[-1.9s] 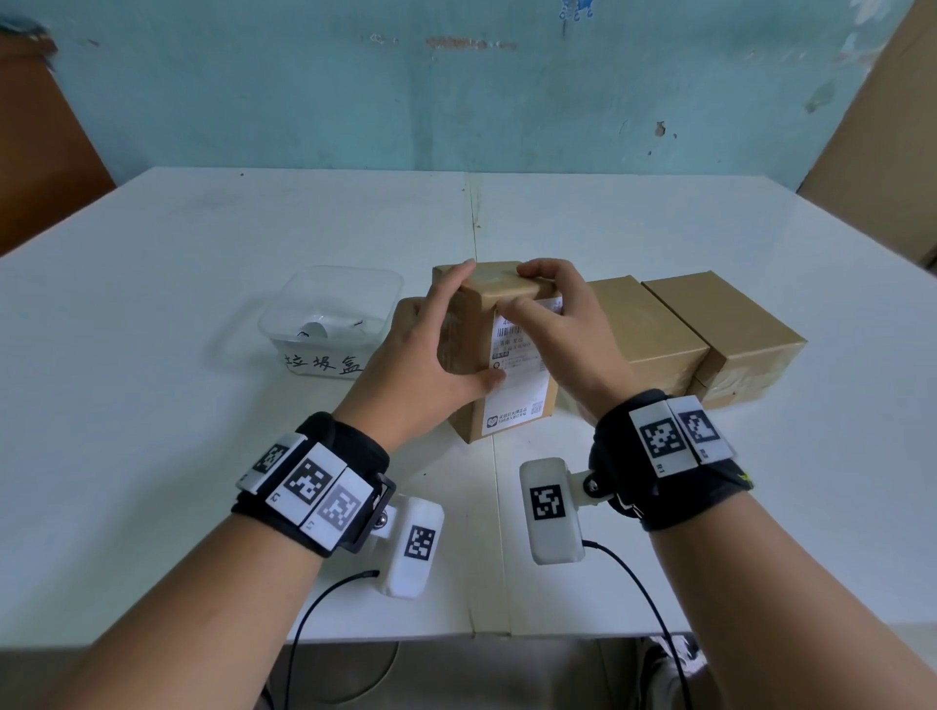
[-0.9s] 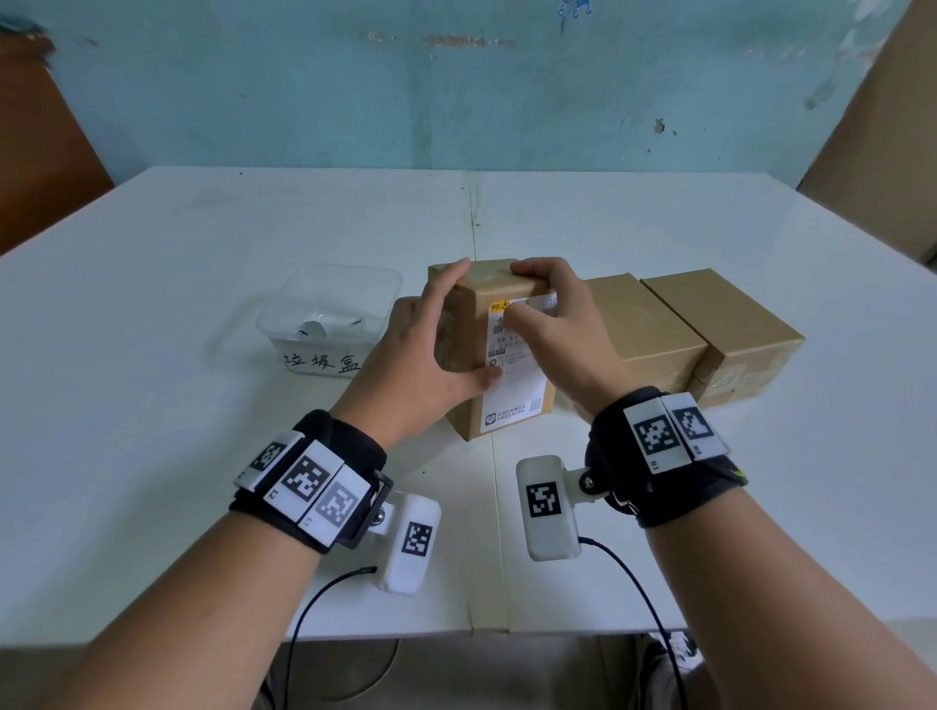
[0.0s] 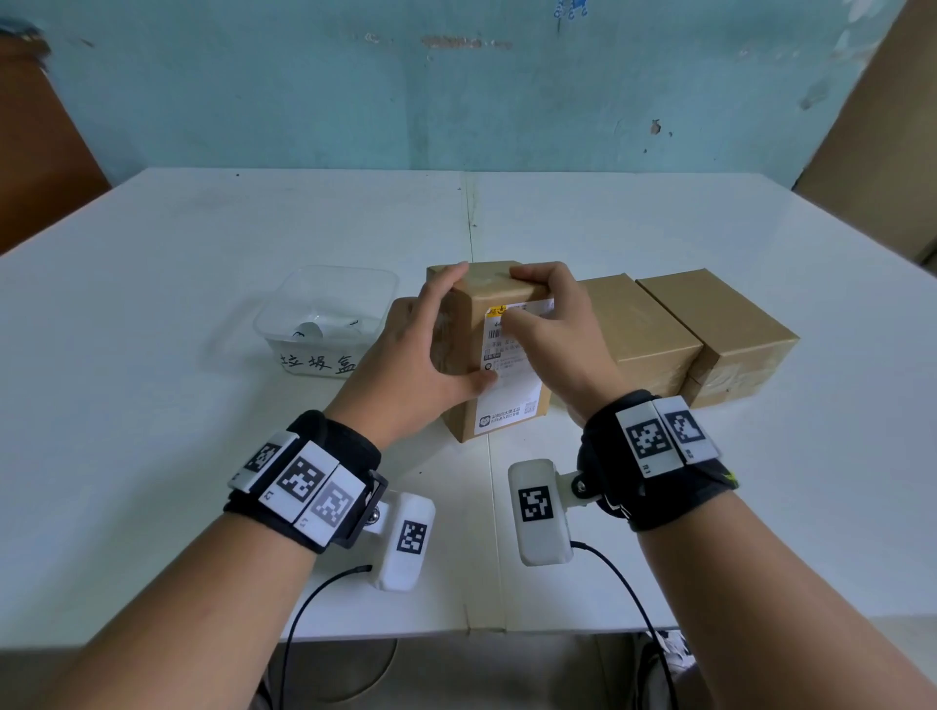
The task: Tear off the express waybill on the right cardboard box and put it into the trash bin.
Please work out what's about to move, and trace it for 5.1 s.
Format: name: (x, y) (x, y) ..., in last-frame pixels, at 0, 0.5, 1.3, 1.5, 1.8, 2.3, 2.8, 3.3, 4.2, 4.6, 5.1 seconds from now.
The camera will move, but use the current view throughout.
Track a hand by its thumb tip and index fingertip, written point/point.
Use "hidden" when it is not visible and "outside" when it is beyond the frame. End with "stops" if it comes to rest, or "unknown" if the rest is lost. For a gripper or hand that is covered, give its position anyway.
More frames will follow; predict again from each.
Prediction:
right hand: (501, 314)/(506, 273) (492, 308)/(500, 270) (489, 305)/(501, 273) (509, 325)/(502, 274) (484, 305)/(499, 270) (487, 308)/(504, 273) (493, 306)/(501, 272) (492, 315)/(501, 275) (480, 316)/(504, 275) (490, 320)/(503, 275) (494, 319)/(506, 279)

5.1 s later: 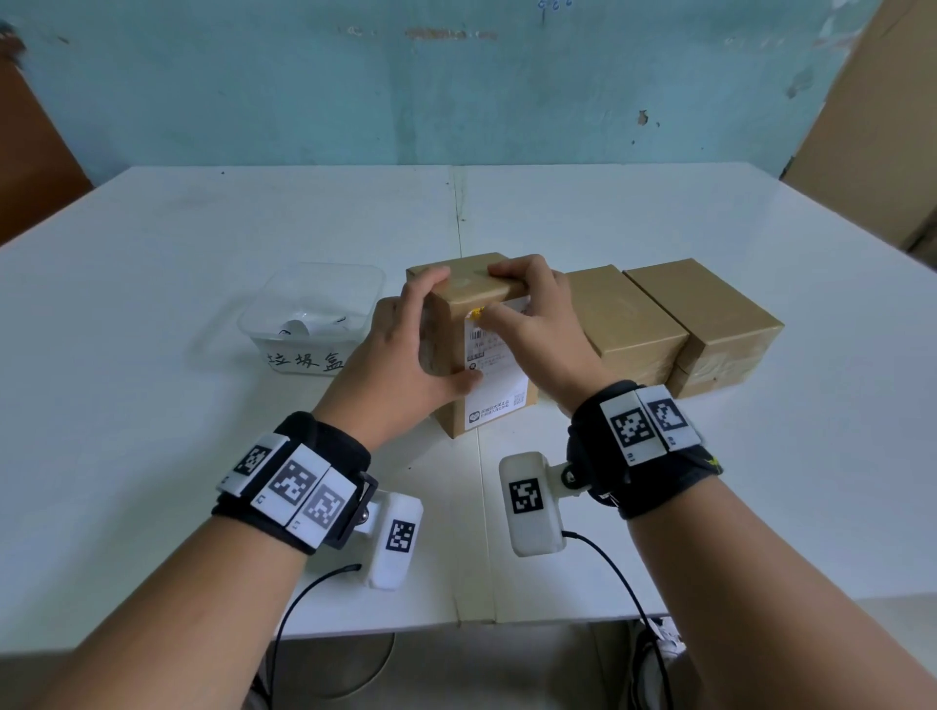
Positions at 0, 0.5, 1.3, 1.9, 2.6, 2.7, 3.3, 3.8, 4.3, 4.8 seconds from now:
white express waybill: (496, 363) (495, 363) (494, 365) (454, 343) (442, 348) stops
left hand: (478, 378)/(446, 269) (477, 380)/(446, 271) (479, 383)/(449, 275) (418, 317)/(392, 252) (391, 285)/(388, 287) (389, 286)/(388, 291) (379, 287)/(377, 297) (395, 289)/(387, 284) (379, 287)/(380, 300) (393, 292)/(369, 260)
right hand: (479, 313)/(490, 272) (470, 310)/(488, 268) (490, 324)/(488, 277) (455, 317)/(516, 274) (444, 320)/(506, 254) stops

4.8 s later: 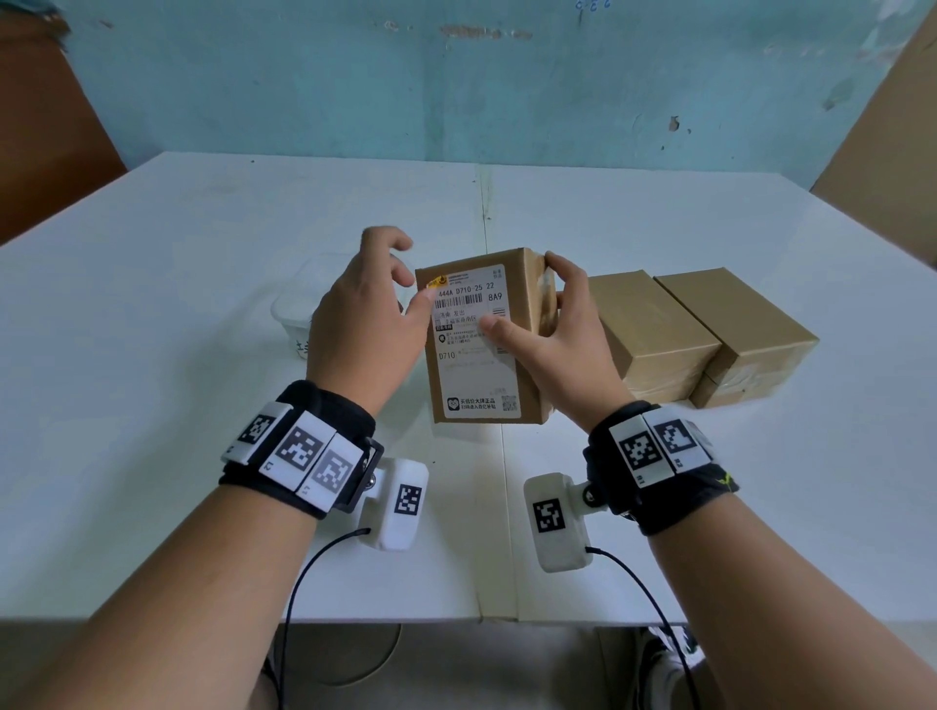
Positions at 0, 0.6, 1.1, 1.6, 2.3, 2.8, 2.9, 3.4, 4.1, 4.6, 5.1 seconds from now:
left hand: (429, 286)/(408, 253) (426, 282)/(423, 287) (431, 282)/(407, 252) (428, 290)/(423, 296) (432, 284)/(418, 294) (435, 285)/(418, 283) (438, 283)/(402, 259) (431, 287)/(426, 292) (438, 283)/(429, 287) (441, 286)/(430, 286) (443, 287)/(440, 278)

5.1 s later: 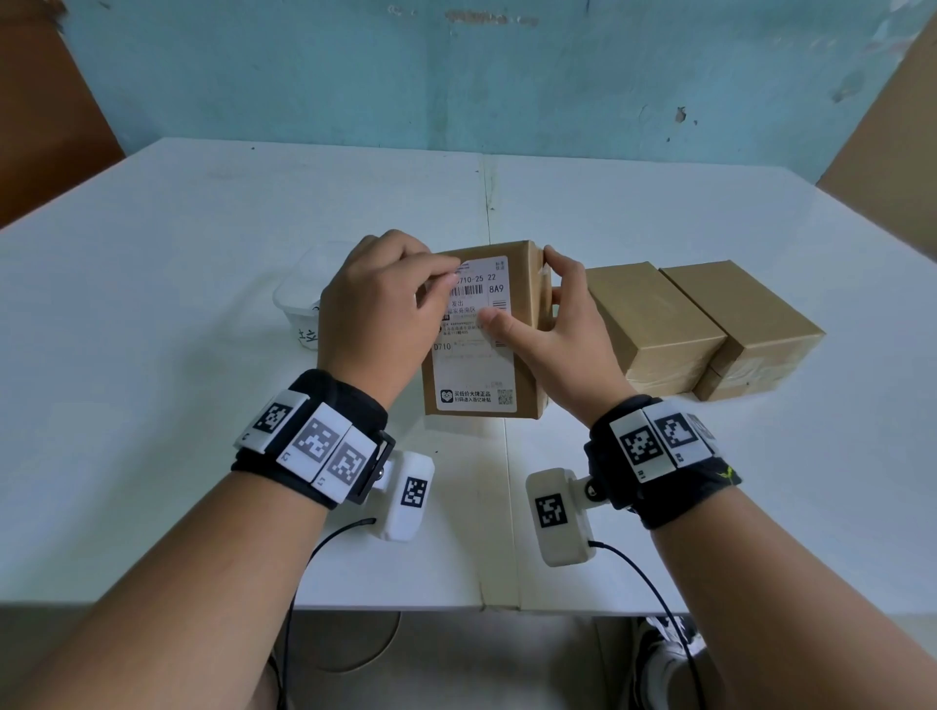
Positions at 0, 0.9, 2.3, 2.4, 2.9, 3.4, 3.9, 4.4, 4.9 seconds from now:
left hand: (448, 275)/(445, 266) (451, 274)/(442, 256) (457, 277)/(459, 256) (465, 277)/(459, 261) (457, 267)/(451, 270) (460, 278)/(457, 279) (464, 285)/(476, 259) (466, 277)/(464, 279) (457, 277)/(467, 267)

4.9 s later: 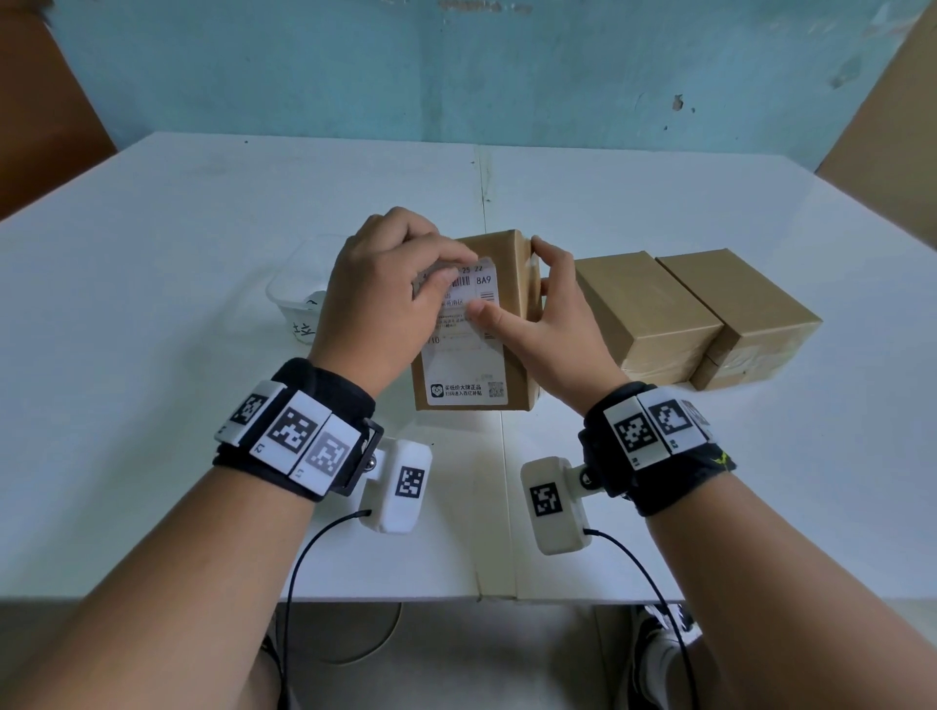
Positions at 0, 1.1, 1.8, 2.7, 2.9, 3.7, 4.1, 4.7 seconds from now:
left hand: (449, 267)/(460, 257) (443, 270)/(441, 276) (426, 266)/(421, 272) (435, 280)/(430, 291) (433, 269)/(418, 272) (438, 268)/(435, 269) (443, 279)/(440, 283) (451, 266)/(424, 215)

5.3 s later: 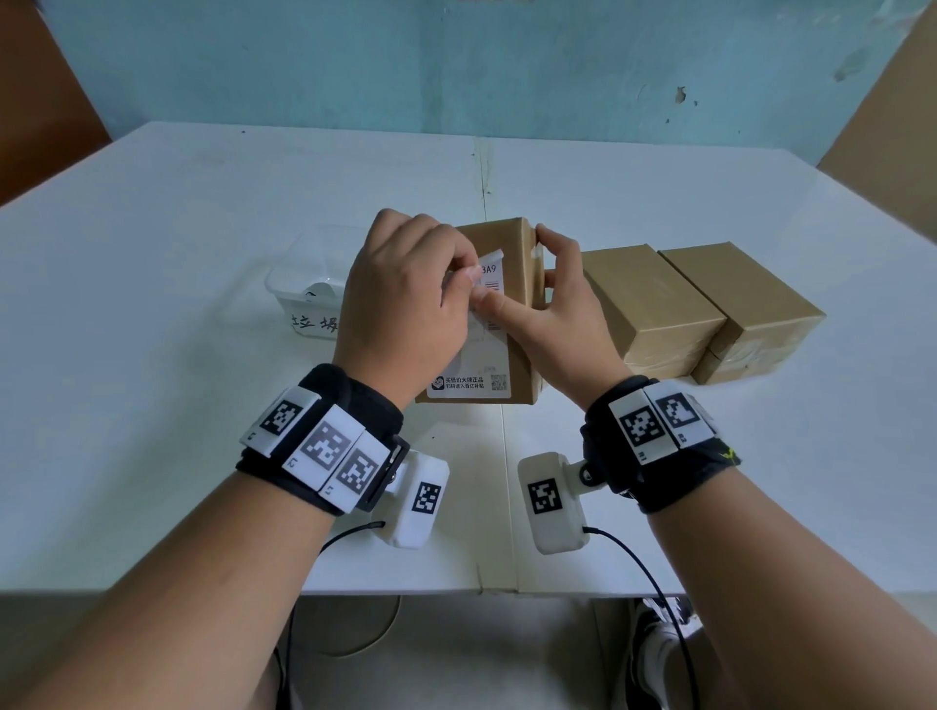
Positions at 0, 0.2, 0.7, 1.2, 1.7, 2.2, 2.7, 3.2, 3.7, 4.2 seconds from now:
left hand: (464, 266)/(458, 276) (466, 270)/(459, 280) (435, 264)/(434, 240) (439, 265)/(438, 267) (440, 264)/(441, 261) (436, 266)/(441, 257) (441, 271)/(446, 266) (447, 274)/(428, 225) (464, 272)/(456, 287) (464, 273)/(458, 285)
right hand: (472, 286)/(538, 228) (477, 284)/(539, 228) (484, 281)/(547, 235) (480, 279)/(546, 233) (484, 278)/(552, 233) (486, 278)/(549, 234) (489, 276)/(551, 232) (475, 281)/(542, 231) (482, 279)/(548, 233) (487, 280)/(552, 233)

